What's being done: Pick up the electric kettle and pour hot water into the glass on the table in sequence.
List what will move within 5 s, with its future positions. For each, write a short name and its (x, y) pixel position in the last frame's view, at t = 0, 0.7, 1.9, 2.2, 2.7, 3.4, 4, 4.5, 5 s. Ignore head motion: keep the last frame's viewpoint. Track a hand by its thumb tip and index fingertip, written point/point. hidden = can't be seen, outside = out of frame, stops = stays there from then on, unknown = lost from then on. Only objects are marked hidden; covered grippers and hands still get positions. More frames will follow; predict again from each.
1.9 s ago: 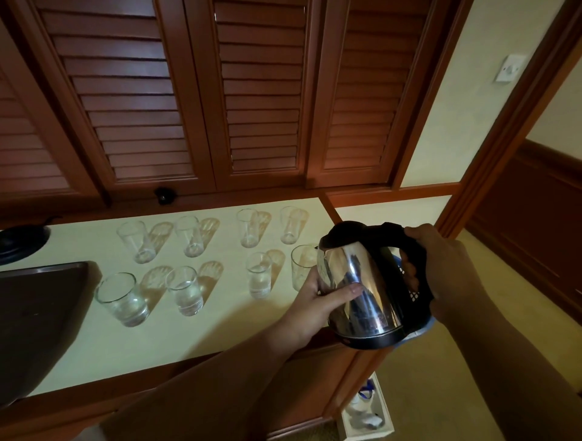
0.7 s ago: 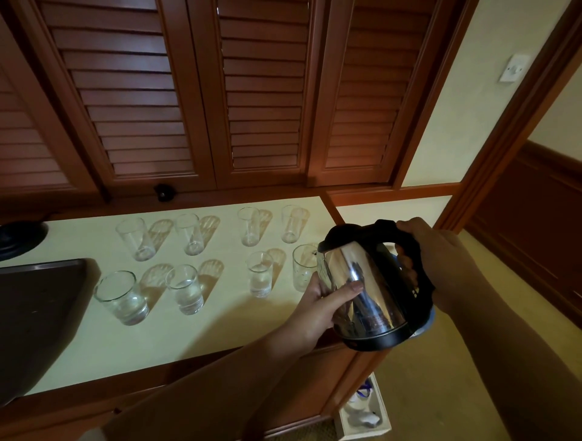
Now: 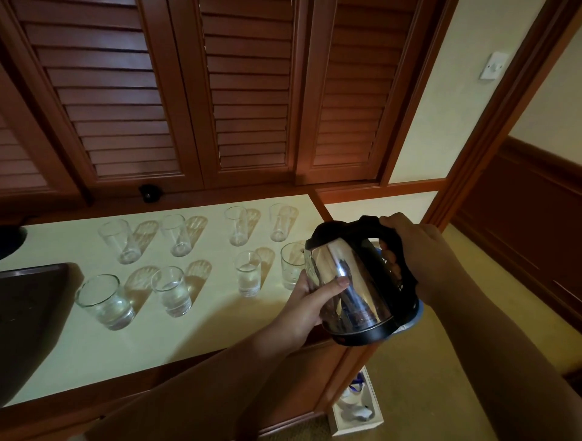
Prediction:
stainless steel electric kettle with black handle: (356, 280) (359, 281) (367, 228) (358, 210) (338, 202) (333, 202) (333, 202) (337, 200) (338, 199)
left hand: (346, 286)/(336, 267) (352, 283)/(340, 267) (372, 240)/(344, 216) (362, 221)/(338, 207) (353, 197)/(323, 207) (340, 194)/(320, 204) (337, 195)/(326, 200) (344, 188)/(325, 201) (345, 188)/(332, 199)
right hand: (382, 216)/(380, 249) (385, 215)/(383, 248) (430, 189)/(424, 212) (408, 173)/(404, 194) (369, 161)/(367, 180) (345, 157)/(350, 172) (342, 155)/(348, 171) stops

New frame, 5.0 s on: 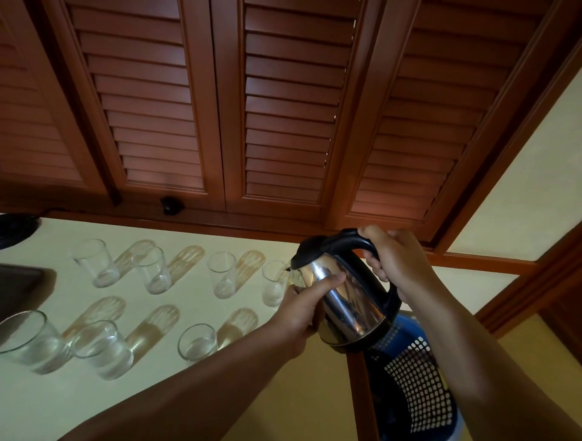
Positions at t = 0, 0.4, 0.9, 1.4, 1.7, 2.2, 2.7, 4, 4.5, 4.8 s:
stainless steel electric kettle with black handle: (339, 292) (340, 290) (335, 292) (319, 282) (295, 269) (262, 261) (258, 261) (262, 263) stops
left hand: (352, 281)/(338, 281) (350, 279)/(339, 280) (346, 283)/(334, 279) (331, 276)/(309, 273) (304, 258)/(288, 265) (265, 247)/(264, 254) (263, 250)/(260, 255) (261, 252)/(266, 260) (258, 254)/(268, 258) (266, 255)/(268, 262)
right hand: (360, 227)/(364, 254) (359, 225)/(362, 252) (363, 230)/(363, 255) (358, 225)/(355, 244) (334, 208)/(324, 234) (295, 194)/(290, 222) (288, 193)/(284, 223) (282, 192)/(282, 224) (281, 193)/(291, 224) (286, 196)/(284, 225)

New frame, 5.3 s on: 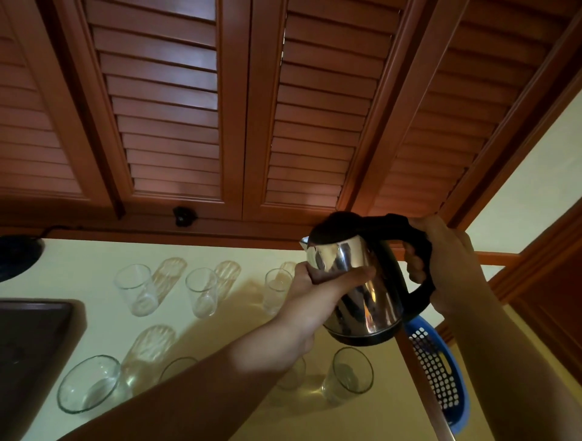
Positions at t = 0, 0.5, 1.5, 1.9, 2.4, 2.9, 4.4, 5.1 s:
stainless steel electric kettle with black handle: (356, 279) (290, 275) (259, 283) (256, 282) (258, 281) (258, 279) (249, 275) (174, 259)
left hand: (372, 276)/(336, 270) (299, 283)/(272, 269) (262, 287)/(251, 284) (257, 286)/(250, 281) (260, 285)/(253, 282) (260, 283)/(255, 280) (257, 276)/(240, 270) (172, 259)/(169, 256)
right hand: (411, 220)/(406, 246) (338, 209)/(333, 240) (275, 206)/(280, 238) (268, 202)/(272, 237) (268, 202)/(274, 235) (265, 201)/(273, 234) (282, 203)/(280, 237) (218, 186)/(208, 223)

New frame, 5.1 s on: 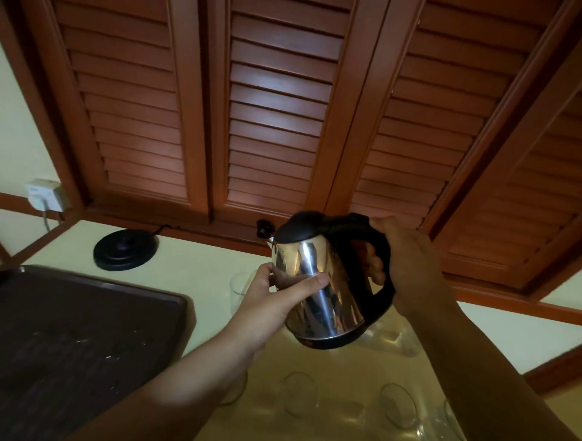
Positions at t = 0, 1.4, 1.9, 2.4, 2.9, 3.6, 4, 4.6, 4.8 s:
stainless steel electric kettle with black handle: (323, 280) (311, 294) (312, 292) (312, 293) (311, 297) (310, 305) (308, 291) (174, 243) (124, 216)
left hand: (327, 281)/(300, 273) (308, 281)/(296, 291) (310, 279)/(303, 286) (307, 283)/(305, 289) (309, 286)/(308, 297) (312, 291)/(302, 299) (325, 285)/(284, 268) (160, 238)/(166, 206) (108, 218)/(114, 191)
right hand: (372, 219)/(371, 253) (314, 211)/(318, 245) (312, 209)/(317, 243) (312, 209)/(317, 243) (310, 210)/(315, 246) (321, 216)/(319, 255) (363, 225)/(353, 257) (250, 197)/(239, 227) (195, 181)/(182, 206)

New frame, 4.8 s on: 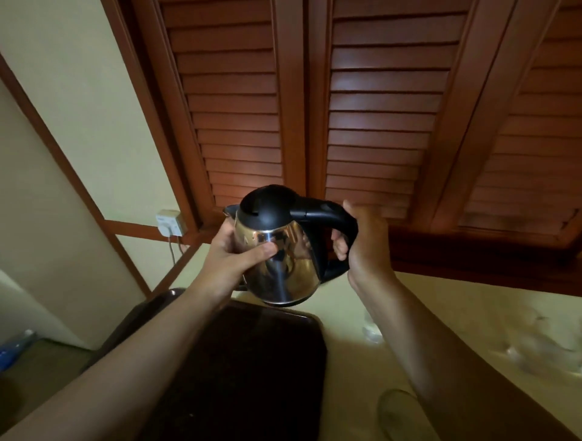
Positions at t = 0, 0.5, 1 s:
stainless steel electric kettle with black handle: (280, 246) (232, 229) (233, 237)
left hand: (272, 250)/(261, 221) (232, 234)/(223, 217) (236, 245)/(224, 223)
right hand: (344, 203)/(337, 232) (286, 195)/(272, 212) (289, 216)/(274, 217)

